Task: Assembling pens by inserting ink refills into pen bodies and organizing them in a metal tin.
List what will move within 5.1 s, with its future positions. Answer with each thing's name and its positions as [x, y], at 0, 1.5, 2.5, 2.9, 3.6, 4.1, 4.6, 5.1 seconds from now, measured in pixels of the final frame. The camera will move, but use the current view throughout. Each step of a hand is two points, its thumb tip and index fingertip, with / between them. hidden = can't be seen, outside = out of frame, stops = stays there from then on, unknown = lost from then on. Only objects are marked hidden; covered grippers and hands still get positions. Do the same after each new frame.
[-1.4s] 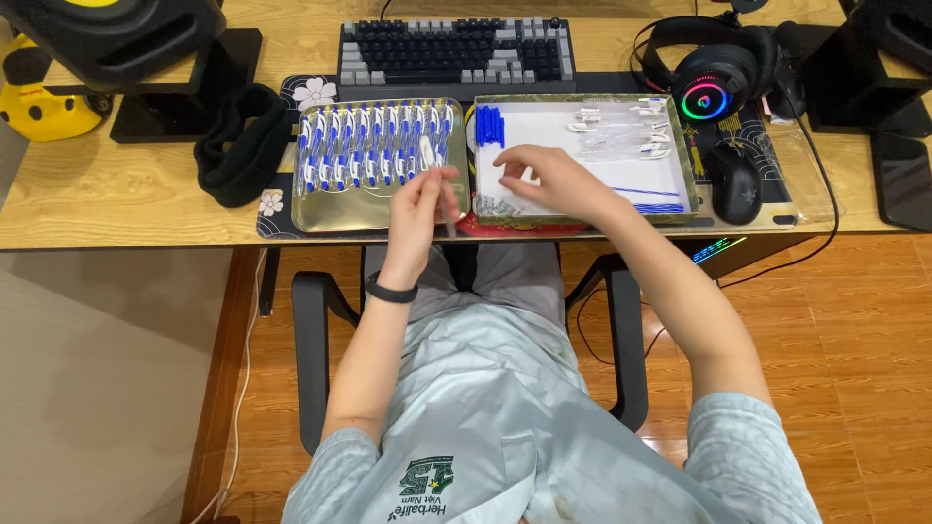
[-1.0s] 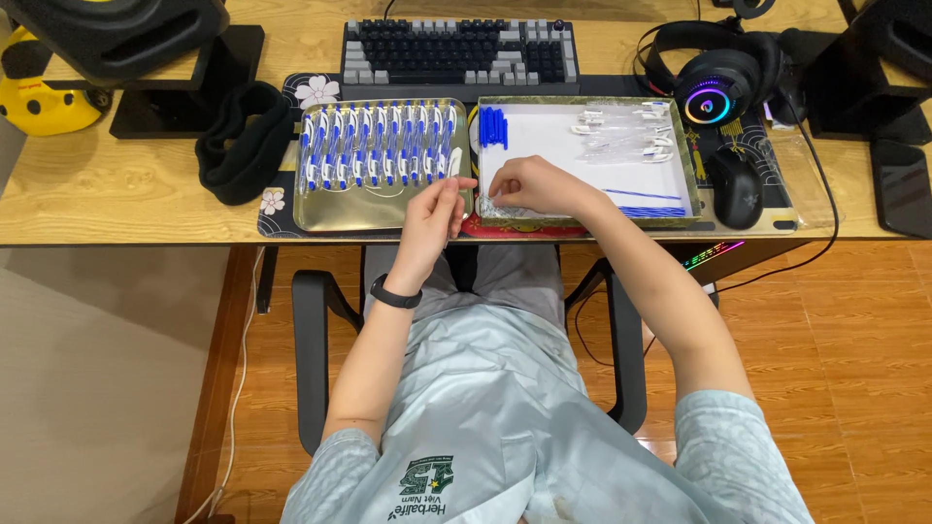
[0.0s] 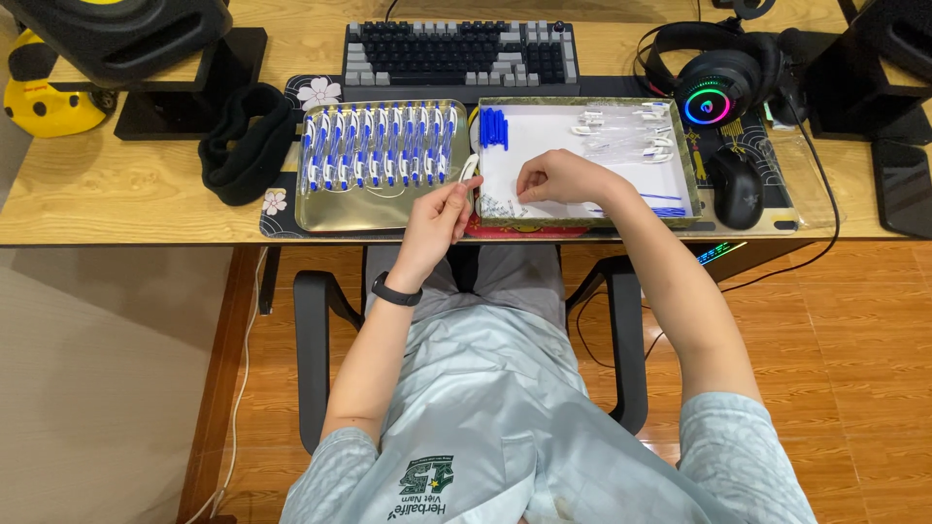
clear pen barrel with white clip: [463, 180] [485, 202] [461, 200] [463, 199] [497, 206] stops
thin blue ink refill: hidden hidden hidden [638, 211] [563, 203] [550, 189] [565, 170] [562, 176]
left hand: [460, 187]/[480, 183] [490, 208]/[496, 193] [473, 206]/[477, 190] [476, 205]/[478, 191] [519, 221]/[519, 201] [511, 213]/[504, 211] [512, 209]/[515, 197] [506, 205]/[510, 195]
right hand: [520, 207]/[522, 198] [525, 182]/[518, 177] [625, 215]/[627, 193] [633, 210]/[630, 210] [572, 206]/[561, 198] [529, 202]/[521, 198] [549, 178]/[541, 172] [546, 183]/[539, 178]

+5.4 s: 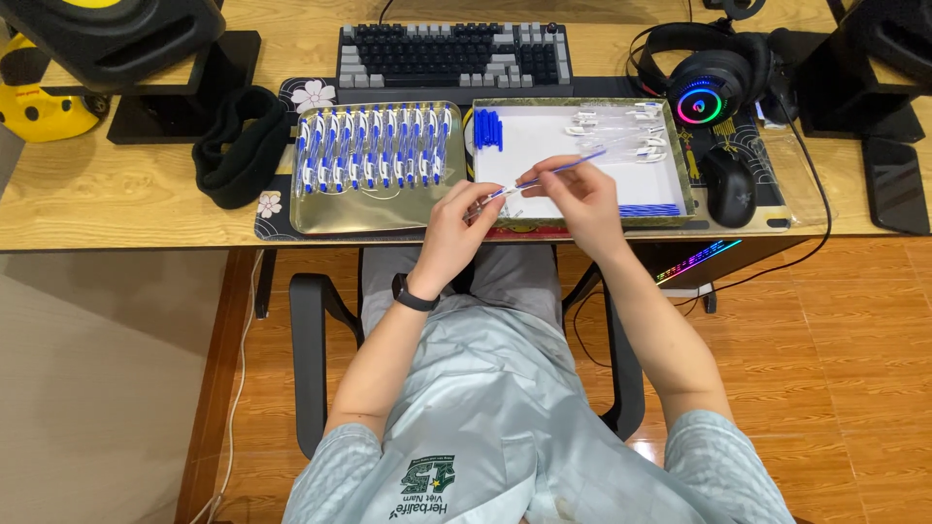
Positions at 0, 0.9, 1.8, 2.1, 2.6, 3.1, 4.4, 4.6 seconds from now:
clear pen barrel with white clip: [484, 201] [454, 188] [459, 197] [472, 203] stops
blue pen plunger: hidden hidden [517, 161] [530, 169] [531, 151] [514, 176] [509, 182] [508, 183]
left hand: [500, 202]/[504, 192] [467, 190]/[467, 176] [476, 195]/[475, 181] [486, 203]/[487, 188] [489, 207]/[497, 180] [499, 199]/[497, 189] stops
right hand: [542, 176]/[535, 168] [523, 147]/[511, 135] [525, 157]/[527, 157] [540, 172]/[536, 161] [535, 150]/[533, 128] [521, 173]/[526, 156] [521, 179]/[521, 170] [519, 181]/[518, 167]

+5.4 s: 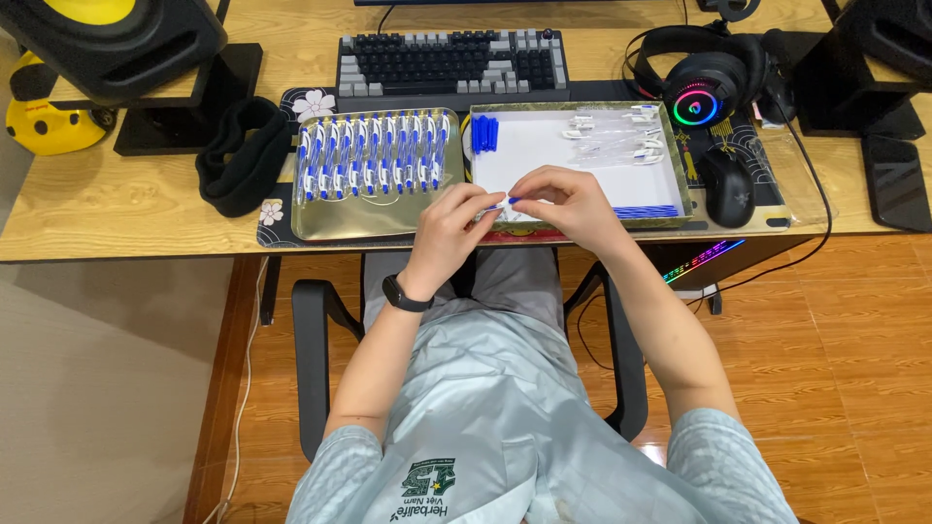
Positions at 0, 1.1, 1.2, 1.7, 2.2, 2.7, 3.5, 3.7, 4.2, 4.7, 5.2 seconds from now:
clear pen barrel with white clip: [488, 210] [499, 207] [506, 205] [497, 207] [485, 224] [495, 215] [444, 176] [436, 167] [439, 167] hidden hidden
blue pen plunger: [511, 201] [532, 199] [544, 199] [530, 199] [530, 204] [529, 209] [470, 155] [450, 146] hidden hidden hidden
left hand: [494, 209]/[504, 197] [494, 214]/[501, 202] [494, 211]/[503, 201] [489, 216]/[496, 194] [496, 227]/[503, 214] [487, 224]/[497, 214] [453, 188]/[449, 169] [444, 178]/[438, 169] [440, 184]/[444, 167] [455, 169]/[456, 152] [453, 175]/[453, 157]
right hand: [514, 208]/[514, 193] [530, 203]/[529, 194] [550, 184]/[537, 169] [570, 179]/[570, 137] [513, 214]/[512, 168] [560, 187]/[550, 150] [622, 180]/[633, 143] [630, 179]/[643, 142] [621, 179]/[637, 143] [612, 182]/[624, 151] [612, 177]/[611, 156]

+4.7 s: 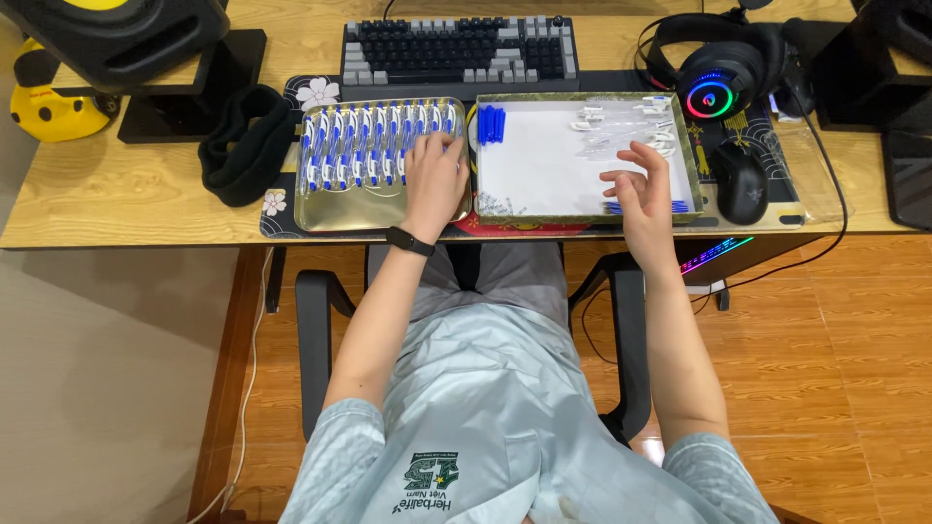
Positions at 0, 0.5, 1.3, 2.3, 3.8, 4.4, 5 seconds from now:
clear pen barrel with white clip: hidden hidden [618, 137] [476, 200] [465, 230] stops
left hand: [461, 162]/[462, 145] [459, 168]/[459, 150] [462, 181]/[473, 166] [468, 211]/[461, 196] [467, 235]/[468, 219] stops
right hand: [622, 179]/[635, 146] [622, 174]/[621, 151] [619, 152]/[621, 142] [521, 197]/[513, 177] [505, 222]/[497, 215] [496, 213]/[492, 204] [545, 191]/[541, 179]

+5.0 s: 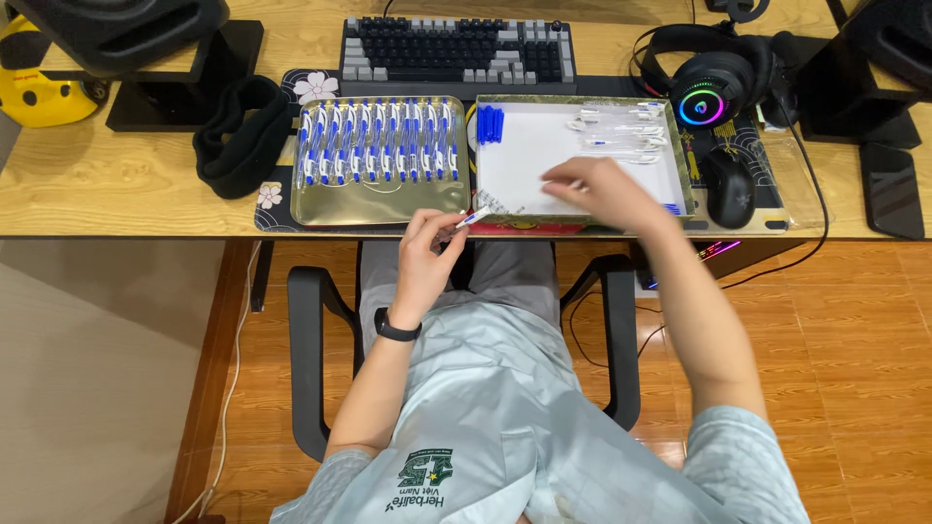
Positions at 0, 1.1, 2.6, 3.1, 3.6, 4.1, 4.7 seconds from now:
clear pen barrel with white clip: [460, 226] [463, 230] [483, 245] [484, 247] [487, 247] [470, 235] [467, 236]
thin blue ink refill: hidden [636, 205] [578, 205] [552, 210] [539, 210] [497, 202] hidden
left hand: [464, 230]/[464, 217] [468, 236]/[466, 219] [492, 249]/[493, 226] [492, 251]/[498, 229] [495, 252]/[501, 232] [477, 239]/[470, 210] [476, 239]/[462, 205]
right hand: [546, 190]/[542, 179] [610, 199]/[611, 200] [544, 223]/[542, 212] [525, 221]/[534, 211] [533, 215]/[593, 175] [549, 200]/[598, 149] [512, 142]/[505, 132]

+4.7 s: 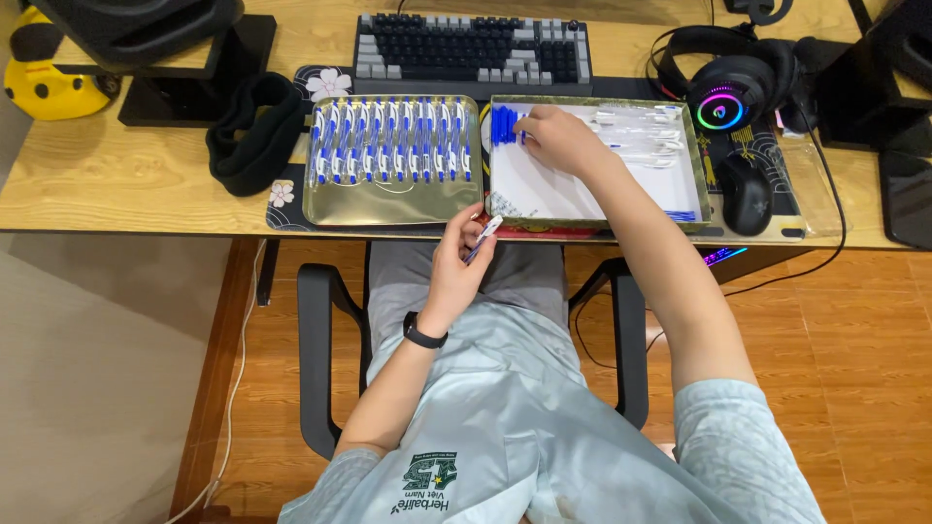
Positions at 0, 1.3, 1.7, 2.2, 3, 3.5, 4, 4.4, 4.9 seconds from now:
clear pen barrel with white clip: [482, 237] [486, 259] [489, 261] [489, 263] [504, 252] [510, 260] [501, 246] [484, 237] [431, 151]
blue pen plunger: [523, 131] [535, 232] [517, 247] [515, 249] [532, 248] [540, 260] [530, 243] [509, 228] hidden
left hand: [491, 241]/[478, 206] [506, 256]/[503, 243] [510, 254]/[507, 246] [510, 255]/[507, 247] [500, 257]/[506, 247] [513, 263]/[516, 254] [506, 253]/[505, 242] [491, 245]/[491, 230] [440, 161]/[431, 144]
right hand: [527, 142]/[521, 132] [548, 229]/[555, 217] [525, 246]/[531, 235] [523, 250]/[524, 242] [502, 278]/[518, 202] [515, 277]/[528, 197] [560, 259]/[569, 185] [545, 257]/[558, 185] [585, 214]/[604, 173]

